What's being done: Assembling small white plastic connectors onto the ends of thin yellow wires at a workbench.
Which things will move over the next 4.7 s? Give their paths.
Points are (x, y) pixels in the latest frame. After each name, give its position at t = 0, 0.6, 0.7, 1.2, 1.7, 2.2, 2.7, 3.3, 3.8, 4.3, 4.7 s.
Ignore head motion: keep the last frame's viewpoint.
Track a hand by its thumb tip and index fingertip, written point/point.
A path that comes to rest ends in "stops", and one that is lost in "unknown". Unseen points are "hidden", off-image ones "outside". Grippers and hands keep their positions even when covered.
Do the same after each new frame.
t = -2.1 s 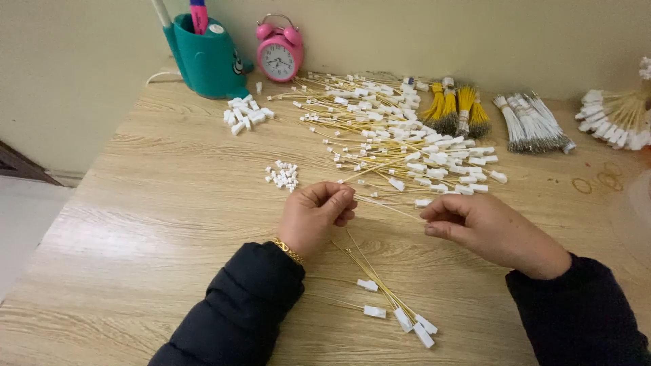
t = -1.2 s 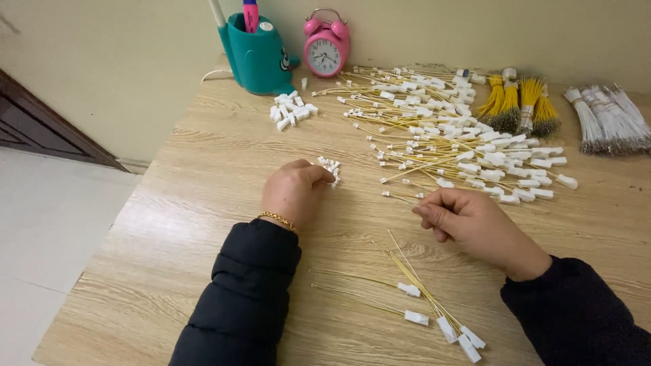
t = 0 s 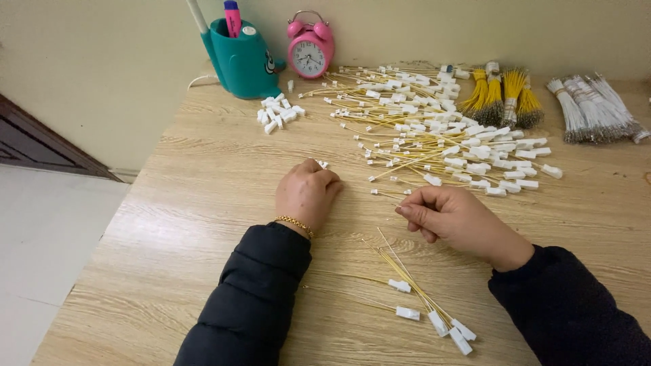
yellow-white wire pair with white plug: (405, 207) (447, 212) (446, 214) (444, 216) (445, 218) (471, 211) (471, 210) (467, 213) (464, 211) (414, 212) (428, 202)
left hand: (339, 185)/(334, 183) (393, 196)/(401, 192) (393, 196)/(402, 193) (397, 201)/(408, 202) (395, 200)/(407, 202) (398, 203)/(407, 203) (397, 203)/(407, 205) (395, 207)/(401, 202) (395, 206)/(395, 210) (388, 194)/(392, 207) (387, 195)/(391, 204)
right hand: (405, 210)/(401, 216) (417, 209)/(410, 213) (419, 212)/(411, 214) (424, 210)/(415, 216) (425, 209)/(421, 220) (426, 208)/(435, 227) (426, 206)/(438, 227) (413, 215)/(414, 213) (412, 214)/(409, 211) (406, 217)/(396, 216) (413, 203)/(413, 206)

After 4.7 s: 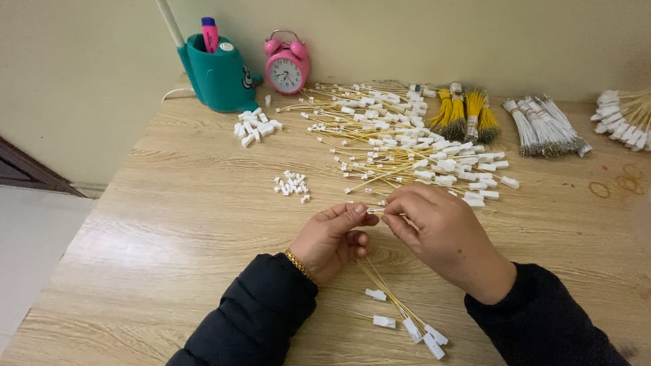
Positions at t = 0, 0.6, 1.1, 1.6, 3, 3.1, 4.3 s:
yellow-white wire pair with white plug: (402, 211) (408, 209) (405, 212) (392, 181) (388, 174) stops
yellow-white wire pair with white plug: (350, 290) (350, 290) (350, 290) (350, 290) (393, 194) (393, 193) (388, 206)
left hand: (363, 205)/(368, 214) (364, 206)/(367, 215) (370, 209)/(371, 218) (356, 201)/(358, 190) (348, 197)/(357, 198) (345, 200)/(353, 197) (307, 196)/(308, 188)
right hand: (388, 212)/(388, 215) (387, 211)/(392, 219) (384, 214)/(387, 219) (409, 197)/(408, 178) (428, 202)/(432, 194) (431, 200)/(433, 193) (387, 207)/(387, 222)

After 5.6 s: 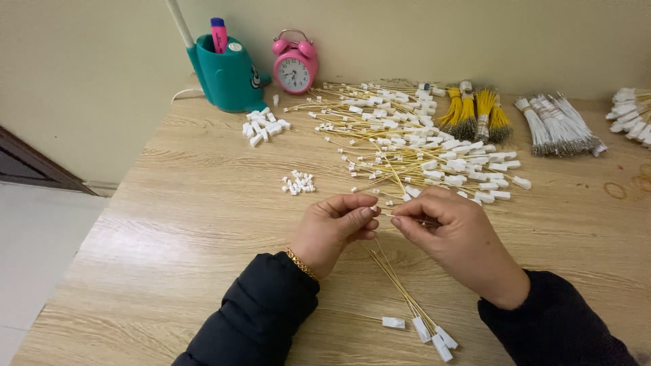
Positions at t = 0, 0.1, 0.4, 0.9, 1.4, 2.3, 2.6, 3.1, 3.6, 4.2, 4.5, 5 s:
yellow-white wire pair with white plug: (419, 221) (419, 218) (420, 220) (423, 220) (436, 216) (437, 216) (436, 215) (422, 218) (410, 235) (435, 220) (440, 222) (446, 224)
left hand: (371, 211)/(375, 201) (372, 211)/(377, 202) (374, 213)/(380, 206) (375, 217)/(380, 208) (376, 217)/(381, 211) (375, 216)/(380, 214) (375, 217)/(380, 214) (377, 220)/(380, 216) (372, 217)/(375, 209) (375, 220)/(380, 213) stops
right hand: (399, 217)/(391, 215) (398, 217)/(392, 216) (401, 215)/(392, 216) (403, 213)/(399, 220) (404, 212)/(401, 219) (401, 224)/(403, 224) (398, 227)/(401, 225) (400, 222)/(406, 221) (399, 272)/(393, 267) (404, 218)/(407, 224) (402, 221)/(408, 228) (403, 217)/(411, 230)

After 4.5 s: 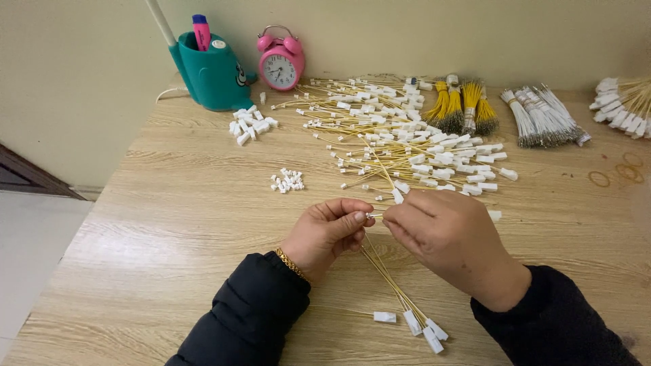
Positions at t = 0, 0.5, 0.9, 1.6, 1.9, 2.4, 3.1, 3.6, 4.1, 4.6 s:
yellow-white wire pair with white plug: (427, 216) (433, 217) (435, 220) (421, 208) (422, 207) (425, 210) (390, 205) (407, 210) stops
yellow-white wire pair with white plug: (348, 311) (348, 311) (348, 311) (348, 311) (348, 311) (348, 311) (348, 311) (348, 311) (375, 307) (396, 191)
small white plastic connector: (369, 216) (369, 215) (367, 215) (364, 209) (365, 210) (368, 212) (358, 200) (376, 198) hidden hidden
left hand: (364, 216)/(368, 209) (364, 215)/(368, 209) (362, 217)/(368, 208) (361, 210)/(364, 204) (361, 211)/(365, 206) (364, 213)/(368, 206) (351, 202)/(355, 192) (343, 199)/(347, 180) (351, 201)/(358, 184) (351, 193)/(362, 200)
right hand: (388, 216)/(395, 222) (389, 212)/(397, 224) (385, 214)/(388, 220) (380, 211)/(387, 216) (378, 211)/(387, 215) (379, 213)/(384, 215) (383, 205)/(382, 204) (427, 333)/(436, 312) (370, 311)/(386, 302) (432, 197)/(438, 187)

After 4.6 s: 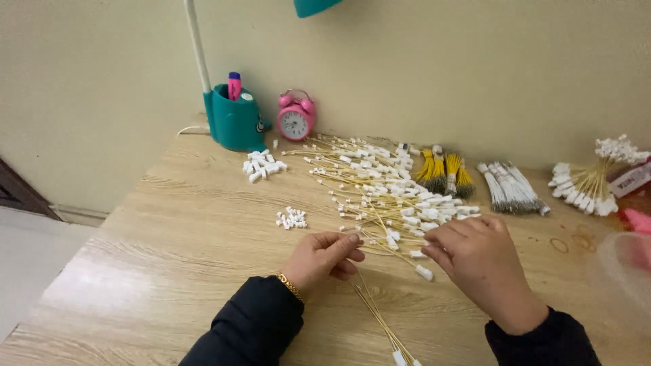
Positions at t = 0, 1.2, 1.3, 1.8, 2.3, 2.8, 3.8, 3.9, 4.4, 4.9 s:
yellow-white wire pair with white plug: (395, 240) (382, 248) (381, 252) (398, 258) (407, 262) (411, 260) (406, 261) (406, 261) (401, 266) (401, 264)
small white plastic connector: hidden (324, 247) (327, 248) (345, 249) (366, 251) stops
left hand: (355, 238)/(362, 246) (319, 249)/(320, 236) (323, 253)/(325, 242) (359, 249)/(358, 244) (362, 248)/(370, 245) (360, 248)/(369, 245) (364, 251)/(372, 250) (365, 252)/(372, 250) (362, 253)/(368, 251) (363, 251)/(367, 254)
right hand: (424, 249)/(429, 240) (387, 250)/(378, 254) (383, 256)/(375, 258) (384, 258)/(378, 256) (387, 254)/(380, 256) (391, 254)/(387, 254) (389, 256)/(385, 257) (390, 256)/(386, 259) (383, 260)/(378, 264) (382, 255)/(380, 257)

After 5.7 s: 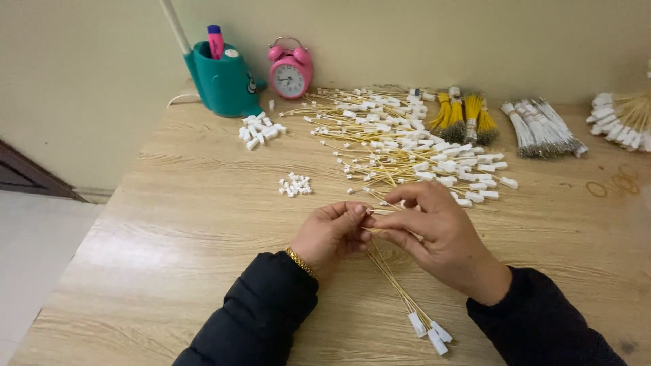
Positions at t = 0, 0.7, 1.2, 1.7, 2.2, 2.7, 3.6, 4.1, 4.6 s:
yellow-white wire pair with white plug: (407, 297) (407, 297) (407, 297) (407, 297) (407, 297) (407, 297) (410, 294) (394, 283) (419, 292)
small white plastic connector: (368, 210) (370, 213) (372, 215) (374, 216) (373, 214) (375, 215) (353, 213) stops
left hand: (362, 205)/(369, 211) (365, 208)/(372, 213) (368, 209)/(375, 215) (370, 213)/(375, 216) (369, 209)/(373, 215) (372, 211)/(373, 218) (388, 279)/(389, 267) (340, 235)/(345, 230) (407, 296)/(404, 288)
right hand: (381, 227)/(375, 223) (388, 215)/(391, 217) (389, 217)/(392, 221) (387, 218)/(388, 223) (388, 216)/(387, 220) (389, 217)/(388, 219) (433, 333)/(439, 310) (430, 310)/(433, 292) (434, 301)/(438, 297)

